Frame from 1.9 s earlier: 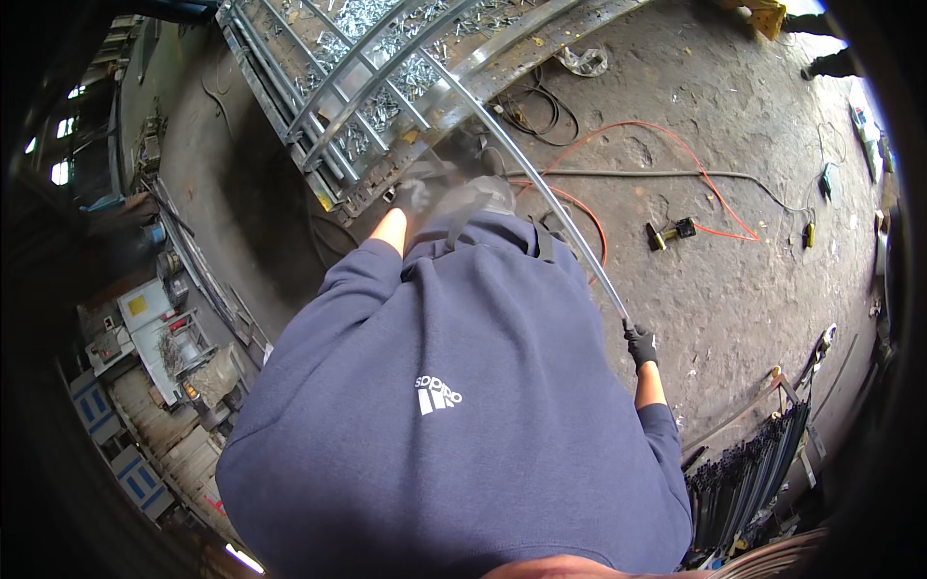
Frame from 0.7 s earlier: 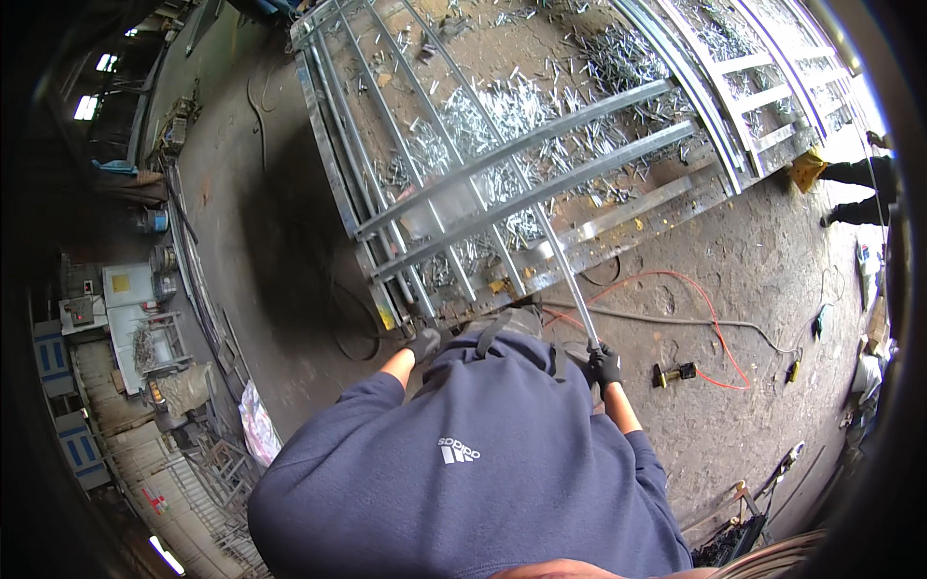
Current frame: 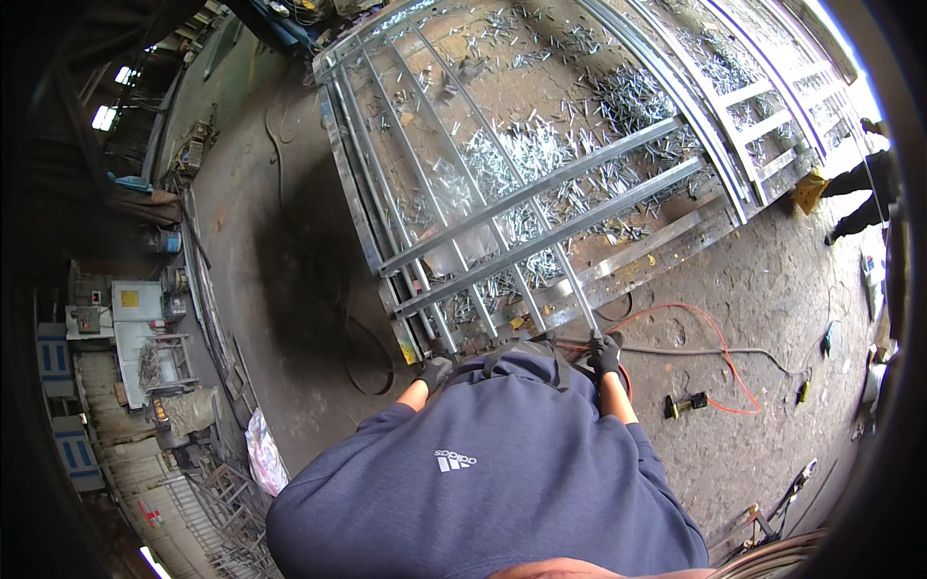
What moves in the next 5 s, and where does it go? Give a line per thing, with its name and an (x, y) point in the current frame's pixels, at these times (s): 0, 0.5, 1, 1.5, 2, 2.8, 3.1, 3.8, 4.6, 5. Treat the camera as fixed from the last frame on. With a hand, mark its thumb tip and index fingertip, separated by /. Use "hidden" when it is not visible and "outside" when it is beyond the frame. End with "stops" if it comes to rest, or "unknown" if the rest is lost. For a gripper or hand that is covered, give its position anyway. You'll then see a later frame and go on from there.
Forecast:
long galvanized metal tube: hidden hidden (663, 82) (629, 143) (623, 290) (643, 366) (639, 365) (621, 362) (629, 362) (620, 335)
left hand: (454, 365)/(449, 374) (458, 382)/(453, 382) (473, 388)/(473, 395) (496, 401)/(493, 406) (590, 316)/(587, 314) (605, 273)/(616, 282) (608, 278)/(606, 284) (540, 330)/(536, 329) (549, 333)/(546, 330) (544, 337)/(541, 343)
right hand: (593, 335)/(591, 341) (567, 317)/(566, 304) (709, 212)/(728, 202) (663, 301)/(660, 306) (670, 410)/(664, 416) (684, 506)/(679, 515) (672, 481)/(668, 490) (658, 478)/(656, 484) (667, 458)/(664, 471) (664, 445)/(662, 458)

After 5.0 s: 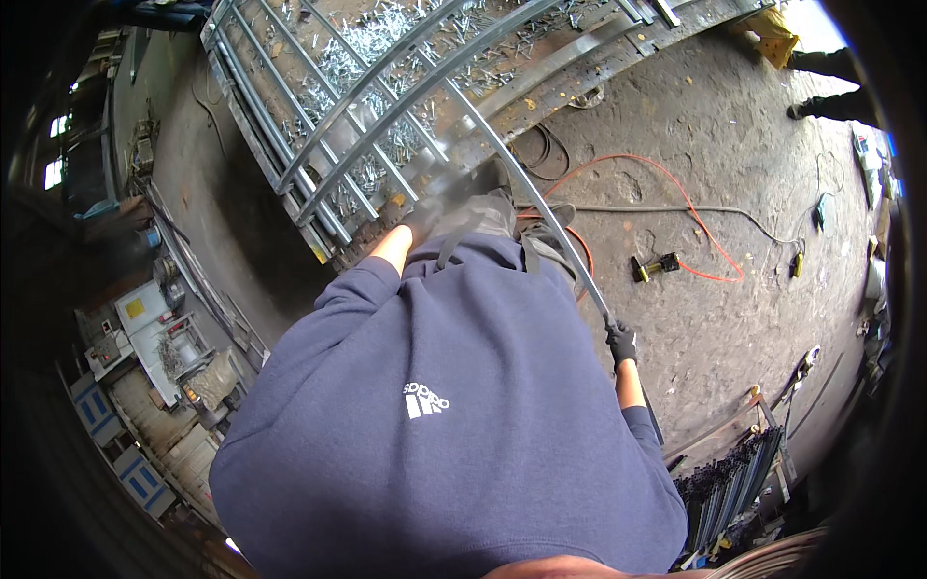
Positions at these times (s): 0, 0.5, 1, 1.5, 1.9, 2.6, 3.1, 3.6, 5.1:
long galvanized metal tube: (533, 193) (452, 90) (434, 66) (389, 28) (385, 23) (376, 12) (388, 25) stops
left hand: (438, 207)/(439, 214) (428, 206)/(428, 206) (407, 196)/(414, 203) (395, 218)/(401, 224) (399, 218)/(404, 224) (374, 136)/(361, 124) (422, 45)/(406, 44) (424, 45)/(405, 48) (587, 139)/(596, 158)
right hand: (606, 316)/(608, 330) (518, 168)/(522, 155) (560, 225)/(561, 236) (522, 169)/(525, 184) (525, 170)/(526, 188) (528, 178)/(527, 193) (531, 183)/(527, 194) (511, 136)/(520, 144) (667, 322)/(665, 338)

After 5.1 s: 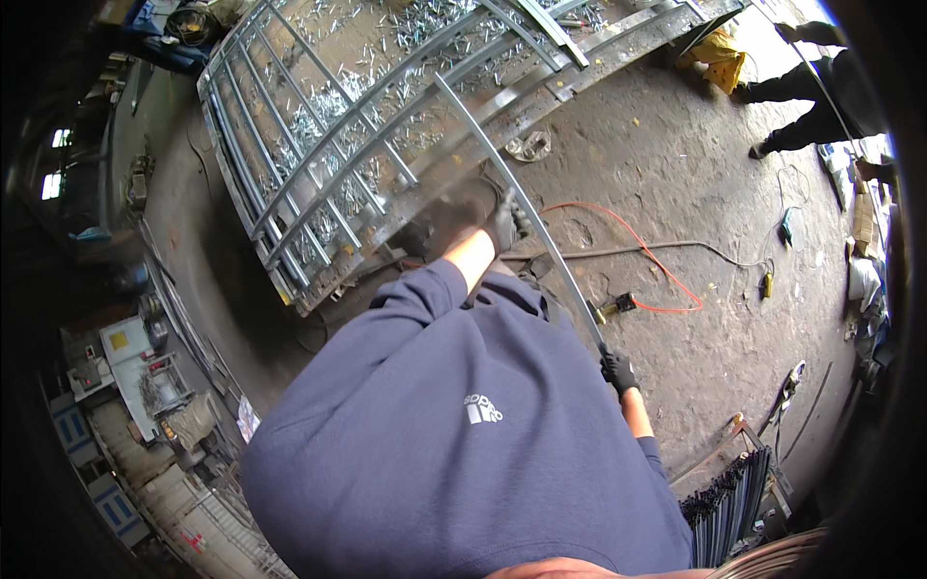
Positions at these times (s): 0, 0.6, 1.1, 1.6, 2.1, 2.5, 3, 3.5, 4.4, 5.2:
long galvanized metal tube: (539, 224) (516, 251) (512, 235) (508, 238) (507, 230) (485, 194) (439, 140) (383, 79) (378, 72) (370, 66)
left hand: (508, 186)/(520, 203) (462, 164)/(470, 169) (458, 173)/(459, 175) (421, 169)/(431, 175) (401, 181)/(410, 185) (390, 232)/(399, 234) (387, 169)/(376, 155) (404, 97)/(384, 79) (402, 91)/(398, 98) (395, 88)/(392, 94)
right hand: (605, 353)/(606, 369) (597, 379)/(596, 384) (585, 342)/(583, 352) (577, 348)/(576, 355) (575, 327)/(573, 333) (564, 301)/(563, 310) (530, 253)/(531, 256) (523, 257)/(538, 255) (494, 216)/(497, 222) (462, 177)/(468, 190)

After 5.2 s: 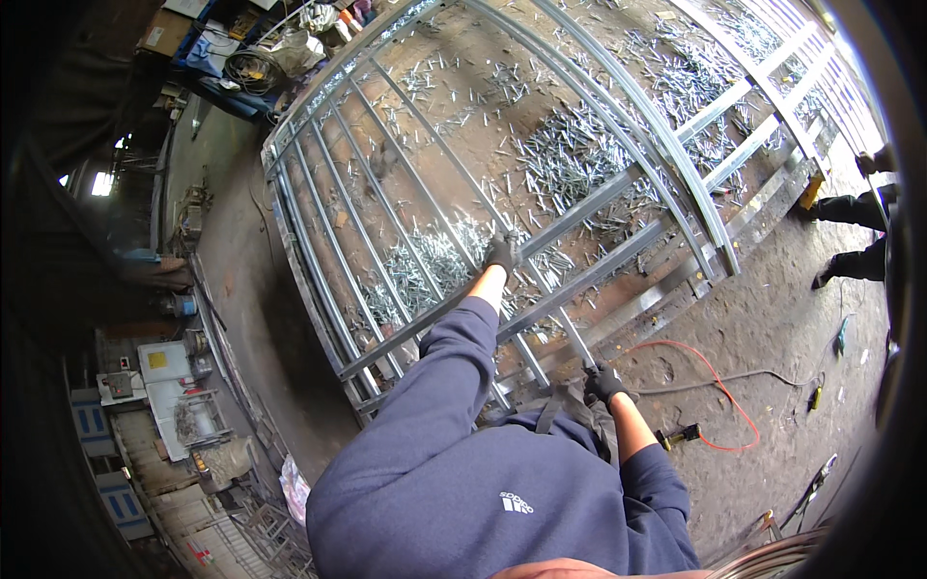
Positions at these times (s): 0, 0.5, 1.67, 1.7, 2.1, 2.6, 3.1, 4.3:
long galvanized metal tube: (492, 214) (477, 208) (465, 194) stops
long galvanized metal tube: (608, 123) (616, 134) (652, 293) (657, 301) (678, 379) (655, 407) (649, 395) (636, 366)
left hand: (513, 233)/(508, 238) (503, 237)/(499, 237) (701, 349)/(705, 356) (699, 345)/(703, 351) (691, 384)/(696, 390) (623, 316)/(626, 317) (616, 310)/(617, 307) (631, 346)/(625, 339)
right hand: (586, 364)/(587, 373) (706, 286)/(714, 271) (708, 454)/(700, 464) (706, 475)/(699, 481) (710, 508)/(708, 514) (701, 513)/(695, 521) (699, 512)/(694, 519) (686, 466)/(681, 472)

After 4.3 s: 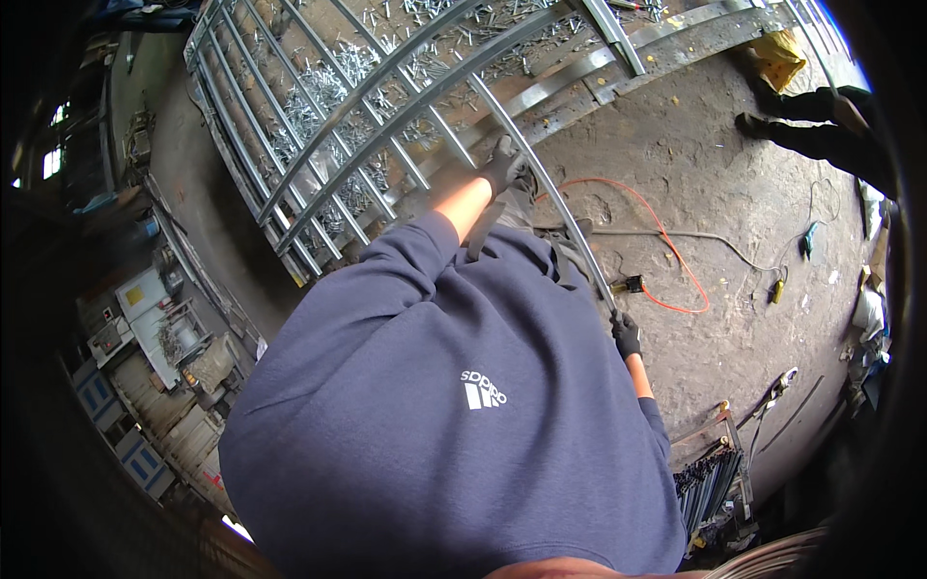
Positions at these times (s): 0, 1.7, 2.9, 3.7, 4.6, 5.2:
long galvanized metal tube: (550, 188) (438, 38) (401, 5) outside (409, 12) (409, 12)
left hand: (525, 153)/(520, 147) (482, 82)/(464, 52) (482, 84)/(463, 51) (473, 91)/(459, 61) (411, 179)/(398, 163) (502, 191)/(481, 167)
right hand: (614, 308)/(610, 316) (579, 261)/(580, 269) (552, 182)/(547, 189) (520, 134)/(522, 144) (613, 39)/(619, 23) (625, 147)/(623, 154)

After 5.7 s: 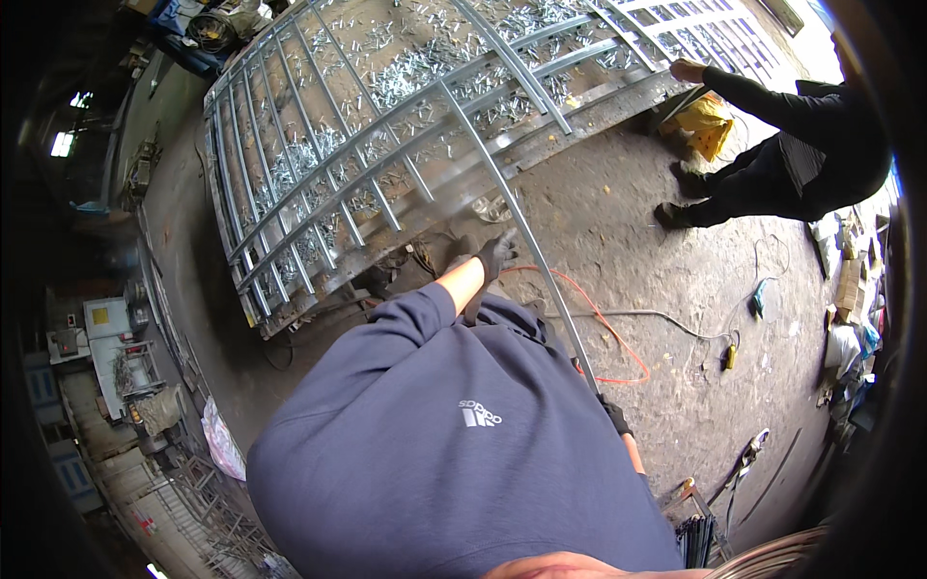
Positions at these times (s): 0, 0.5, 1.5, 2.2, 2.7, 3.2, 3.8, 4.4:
long galvanized metal tube: (529, 239) (516, 272) (512, 252) (499, 218) (428, 102) (419, 96) (395, 60) (388, 56)
left hand: (513, 228)/(511, 239) (488, 205)/(498, 216) (434, 234)/(435, 237) (421, 221)/(423, 222) (427, 175)/(422, 157) (446, 148)/(440, 125) (446, 148)/(445, 133) (450, 139)/(443, 122)
right hand: (604, 396)/(596, 411) (584, 421)/(588, 433) (576, 399)/(573, 401) (574, 369)/(574, 382) (491, 229)/(500, 223) (540, 304)/(542, 312) (495, 220)/(500, 232) (506, 233)/(504, 249)

